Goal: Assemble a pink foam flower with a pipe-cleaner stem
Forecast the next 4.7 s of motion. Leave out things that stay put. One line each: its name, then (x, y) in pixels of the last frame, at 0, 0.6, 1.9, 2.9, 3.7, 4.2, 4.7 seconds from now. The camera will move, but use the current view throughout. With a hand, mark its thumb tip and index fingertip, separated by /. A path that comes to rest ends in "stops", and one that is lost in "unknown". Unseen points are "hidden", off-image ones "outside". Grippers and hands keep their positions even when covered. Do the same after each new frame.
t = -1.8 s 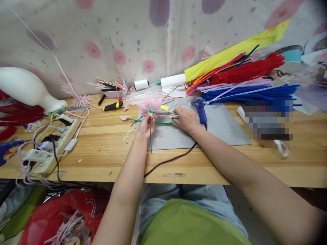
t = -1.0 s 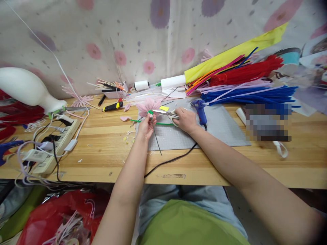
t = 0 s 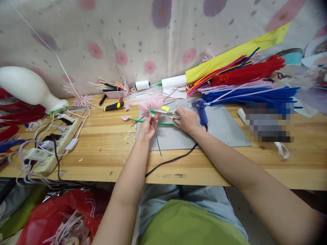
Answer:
pale-handled scissors: (170, 115) (173, 109) (180, 112) stops
left hand: (151, 114)/(155, 112) (156, 115)/(155, 110) (162, 117)/(158, 116) (156, 115)/(156, 116) (151, 111)/(153, 113) (148, 113)/(151, 114) (150, 114)/(151, 114)
right hand: (173, 118)/(175, 115) (180, 115)/(179, 109) (158, 121)/(162, 119) (161, 123)/(159, 121) (156, 125)/(160, 127) (232, 119)/(225, 120) (277, 117)/(265, 112)

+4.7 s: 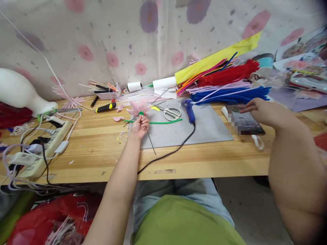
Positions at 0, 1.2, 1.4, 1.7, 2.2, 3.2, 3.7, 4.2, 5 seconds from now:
pink flower with wire stem: (140, 109) (136, 110) (138, 109) (137, 107) (141, 110) (154, 106) (153, 105) (149, 104) (136, 104)
green pipe cleaner: (155, 123) (153, 116) (158, 118) (162, 119) (162, 125) stops
left hand: (142, 114)/(142, 114) (136, 114)/(140, 116) (137, 113)/(141, 114) (134, 110)/(143, 112) (132, 109)/(144, 120) (150, 115)/(150, 115) (146, 116)/(149, 116) (147, 112)/(145, 119) (143, 111)/(142, 111)
right hand: (253, 114)/(243, 110) (156, 117)/(155, 115) (159, 117)/(160, 118) (164, 118)/(164, 119) (159, 118)/(159, 119) (154, 115)/(158, 111) (152, 114)/(157, 111) (148, 113)/(154, 110) (157, 121)/(158, 119)

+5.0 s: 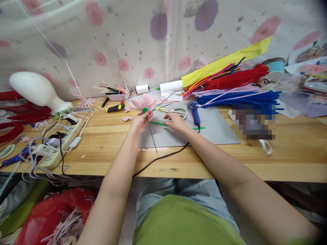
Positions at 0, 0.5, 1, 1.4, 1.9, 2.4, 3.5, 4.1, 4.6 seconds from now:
pink flower with wire stem: (144, 105) (150, 110) (152, 113) (155, 110) (155, 111) (155, 109) (152, 107) (144, 112) (146, 111)
green pipe cleaner: (167, 125) (178, 126) (190, 128) (187, 127) (187, 128) hidden (192, 128) (177, 124) (178, 125)
left hand: (150, 112)/(149, 111) (154, 118)/(155, 117) (156, 120)/(155, 120) (158, 118)/(159, 118) (158, 119)/(160, 119) (159, 117)/(160, 118) (157, 115)/(157, 116) (148, 118)/(148, 118) (148, 116)/(149, 117)
right hand: (163, 122)/(164, 120) (167, 123)/(167, 122) (167, 120)/(169, 119) (156, 115)/(163, 113) (156, 115)/(163, 112) unknown

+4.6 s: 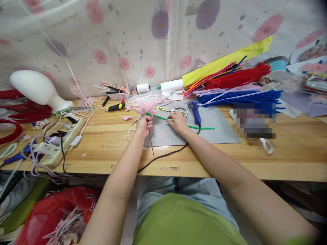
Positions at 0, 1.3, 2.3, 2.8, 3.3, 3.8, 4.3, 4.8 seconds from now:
pink flower with wire stem: (147, 110) (146, 119) (157, 116) stops
green pipe cleaner: (179, 124) (185, 120) (187, 126) (177, 133) (174, 139) (145, 154) stops
blue hot glue gun: (195, 110) (195, 110) (195, 110) (195, 110) (195, 110) (195, 107) (183, 114) (179, 118)
left hand: (149, 115)/(149, 116) (141, 116)/(139, 116) (160, 116)/(158, 116) (153, 117)/(154, 118) (150, 117)/(152, 118) (137, 118)/(137, 114) (160, 124)/(159, 125) (160, 123)/(159, 124)
right hand: (167, 120)/(168, 120) (174, 109)/(173, 111) (171, 121)/(170, 123) (200, 119)/(199, 120) unknown

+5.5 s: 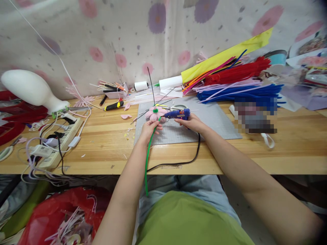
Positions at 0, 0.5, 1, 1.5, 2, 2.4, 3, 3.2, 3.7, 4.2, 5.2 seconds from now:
green pipe cleaner: (148, 154) (148, 154) (147, 153) (123, 115) (131, 116) (131, 116) (133, 116) (133, 116) (133, 117) (131, 117) (142, 100)
blue hot glue gun: (180, 115) (180, 115) (187, 108) (196, 103) (196, 107) stops
left hand: (159, 121)/(159, 123) (160, 121)/(159, 123) (159, 120)/(158, 122) (147, 113)/(147, 114) (150, 113)/(150, 114) (150, 113)/(150, 113) (151, 114)/(151, 114) (151, 114)/(151, 115) (151, 114)/(151, 115) (150, 114)/(148, 112) (149, 109)/(151, 107)
right hand: (174, 121)/(178, 122) (173, 122)/(177, 122) (180, 111)/(184, 117) (189, 105)/(199, 100) (170, 109)/(172, 108) (162, 106)/(159, 105) (161, 108)/(158, 108) (160, 110)/(157, 109) (156, 113)/(155, 110) stops

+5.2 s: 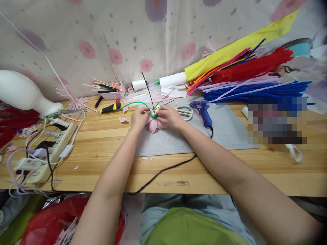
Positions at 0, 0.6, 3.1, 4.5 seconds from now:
green pipe cleaner: (140, 103) (162, 97) stops
left hand: (148, 112)/(151, 109) (152, 119)/(157, 109) (153, 120)/(154, 108) (155, 119)/(154, 107)

